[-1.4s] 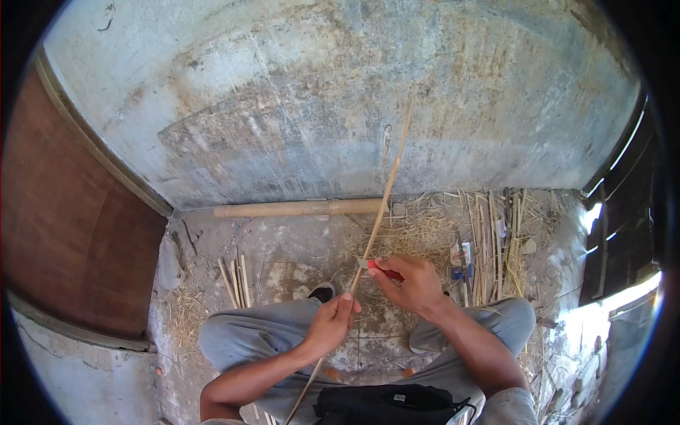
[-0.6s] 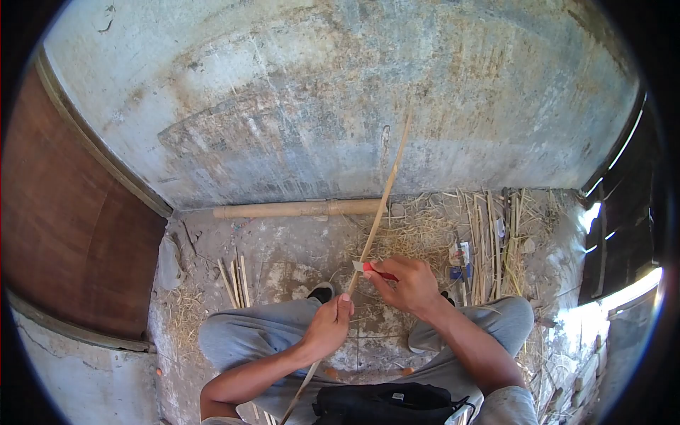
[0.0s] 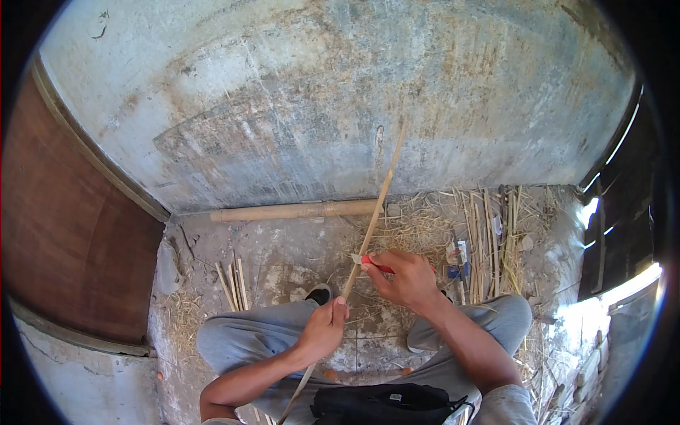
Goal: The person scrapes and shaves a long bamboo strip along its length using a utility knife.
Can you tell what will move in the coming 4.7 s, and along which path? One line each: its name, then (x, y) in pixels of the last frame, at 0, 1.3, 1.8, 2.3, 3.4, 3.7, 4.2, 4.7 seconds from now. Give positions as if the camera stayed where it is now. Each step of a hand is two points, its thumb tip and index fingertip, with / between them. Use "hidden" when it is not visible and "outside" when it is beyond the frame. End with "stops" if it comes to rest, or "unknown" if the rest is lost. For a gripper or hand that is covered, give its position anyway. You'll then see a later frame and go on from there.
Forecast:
long bamboo strip: (350, 283) (351, 298) (332, 324) (326, 337) (314, 338) (316, 341) stops
red utility knife: (379, 267) (411, 229) (400, 238) (390, 247) (391, 242) (386, 251) (383, 256) (383, 257)
left hand: (343, 297)/(343, 317) (337, 323)/(335, 339) (317, 353)/(315, 361) (309, 367)/(312, 380) (288, 380)/(296, 393) (294, 383)/(300, 395) (294, 385)/(298, 394) (297, 393)/(298, 394)
right hand: (368, 266)/(375, 262) (402, 224)/(408, 223) (391, 235)/(396, 234) (379, 245)/(385, 241) (382, 238)/(389, 240) (372, 254)/(377, 254) stops

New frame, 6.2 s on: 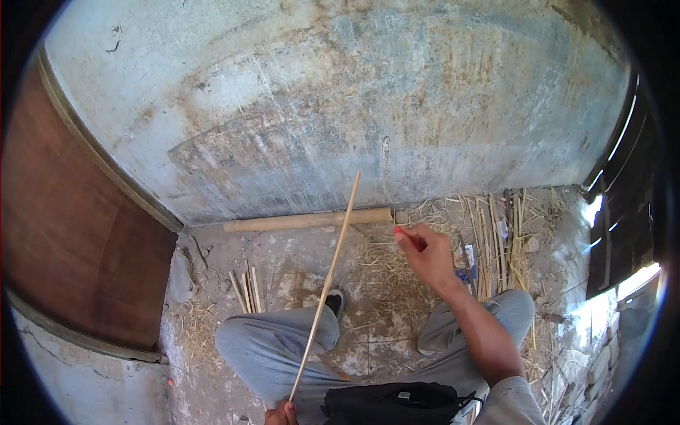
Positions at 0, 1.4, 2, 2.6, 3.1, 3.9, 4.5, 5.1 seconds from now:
long bamboo strip: (311, 335) (329, 356) (308, 356) (323, 311) (362, 258) (372, 275) stops
red utility knife: (410, 238) (413, 235) (387, 263) (390, 255) (400, 247) (394, 251) stops
left hand: (287, 403)/(293, 408) (292, 423)/(293, 422) (291, 406)/(302, 420) (308, 339)/(327, 358) (356, 264)/(367, 284) (361, 284)/(378, 304) (365, 285)/(383, 305) (367, 288)/(380, 305)
right hand: (401, 236)/(407, 236) (401, 233)/(407, 232) (377, 263)/(378, 261) (379, 256)/(378, 254) (385, 244)/(385, 242) (381, 251)/(378, 257) (382, 253)/(384, 265) (379, 259)/(381, 265)

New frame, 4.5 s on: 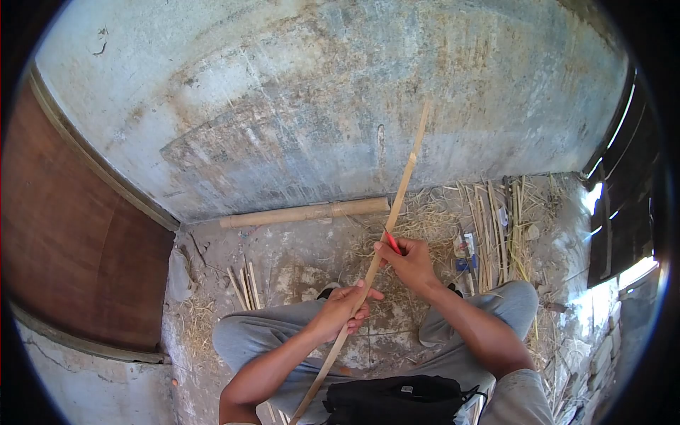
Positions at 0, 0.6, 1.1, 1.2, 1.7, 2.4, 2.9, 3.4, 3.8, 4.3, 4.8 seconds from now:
long bamboo strip: (371, 270) (371, 271) (345, 267) (324, 270) (353, 175) (405, 189) (413, 208) (380, 287) (366, 289) (367, 293) (371, 291)
red utility knife: (394, 245) (393, 247) (400, 255) (387, 265) (404, 238) (433, 226) (469, 213) (413, 260) (383, 283) (375, 312) (377, 313)
left hand: (361, 279)/(381, 299) (364, 283)/(378, 299) (316, 288)/(309, 292) (305, 285)/(291, 284) (357, 250)/(340, 226) (372, 249)/(384, 259) (368, 257)/(373, 267) (363, 308)/(370, 315) (352, 303)/(361, 310) (349, 315)/(356, 324) (351, 317)/(359, 328)
right hand: (378, 245)/(381, 257) (375, 252)/(378, 258) (390, 250)/(390, 233) (383, 265)/(379, 247) (383, 234)/(378, 236) (409, 217)/(406, 198) (457, 195)/(444, 176) (395, 258)/(395, 267) (377, 284)/(385, 284) (369, 317)/(377, 310) (372, 318)/(381, 308)

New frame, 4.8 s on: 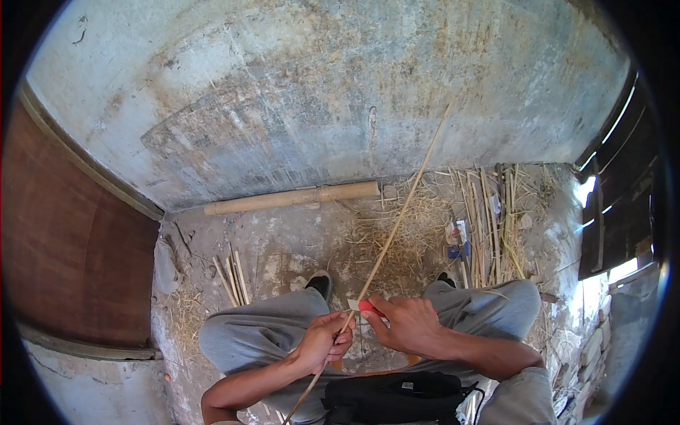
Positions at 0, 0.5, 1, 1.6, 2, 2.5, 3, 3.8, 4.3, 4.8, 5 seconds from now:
long bamboo strip: (365, 287) (364, 289) (368, 283) (354, 299) (338, 316) (318, 336) (312, 338) (308, 338) (305, 337) (299, 351) (290, 339)
red utility knife: (373, 310) (378, 301) (396, 277) (414, 239) (415, 228) (416, 222) (423, 218) (425, 219) (423, 219) (435, 224) (435, 212)
left hand: (345, 315)/(353, 326) (345, 315)/(352, 327) (345, 316)/(353, 328) (311, 353)/(318, 366) (288, 382)/(295, 393) (267, 397)/(269, 409) (245, 407)/(247, 419) (236, 408)/(239, 418) (236, 408)/(239, 415) outside (225, 416)/(228, 424)
right hand: (367, 316)/(377, 304) (376, 308)/(384, 294) (390, 280)/(397, 270) (407, 241)/(412, 232) (409, 230)/(414, 223) (411, 224)/(415, 221) (418, 219)/(424, 220) (420, 217)/(428, 219) (419, 219)/(424, 221) (432, 223)/(443, 229) (430, 212)/(441, 220)

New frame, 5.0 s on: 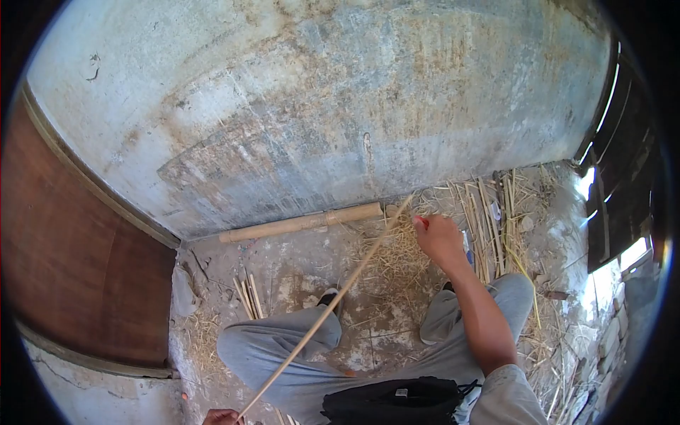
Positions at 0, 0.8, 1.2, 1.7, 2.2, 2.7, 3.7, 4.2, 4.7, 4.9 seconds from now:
long bamboo strip: (300, 345) (367, 269) (371, 265) (378, 266) (358, 252) (346, 274) (350, 267) stops
red utility knife: (423, 222) (413, 221) (417, 214) (423, 216) (390, 225) (382, 234) (375, 253) (372, 258) stops
left hand: (238, 416)/(241, 423) (313, 359)/(321, 373) (318, 356)/(330, 371) (348, 304)/(345, 286) (353, 269)/(365, 275) (338, 279)/(355, 288) (350, 271)/(360, 279) stops
right hand: (417, 222)/(429, 229) (390, 211)/(386, 216) (389, 207)/(390, 212) (393, 209)/(396, 214) (375, 222)/(382, 229) (377, 235)/(380, 224) (365, 255)/(367, 249) (367, 262)/(371, 253) stops

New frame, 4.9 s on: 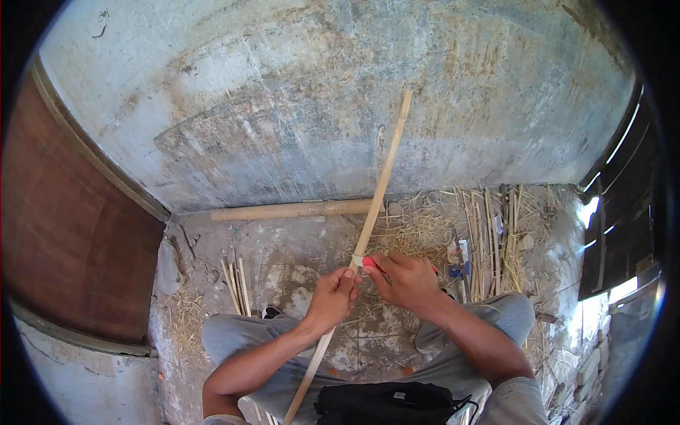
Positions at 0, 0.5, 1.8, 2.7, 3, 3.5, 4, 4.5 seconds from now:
long bamboo strip: (355, 266) (360, 268) (368, 288) (355, 283) (356, 283) (360, 289) (350, 290) (330, 321)
red utility knife: (378, 266) (393, 248) (433, 202) (387, 264) (390, 256) (404, 236) (399, 231) (395, 233)
left hand: (351, 271)/(360, 282) (353, 279)/(364, 290) (358, 300)/(365, 312) (352, 283)/(354, 300) (351, 283)/(353, 303) (353, 290)/(356, 308) (337, 308)/(339, 328) (308, 354)/(311, 374)
right hand: (371, 270)/(377, 259) (385, 248)/(390, 242) (427, 200)/(430, 198) (374, 265)/(380, 259) (378, 257)/(384, 250) (391, 237)/(395, 232) (391, 228)/(395, 223) (386, 233)/(390, 226)

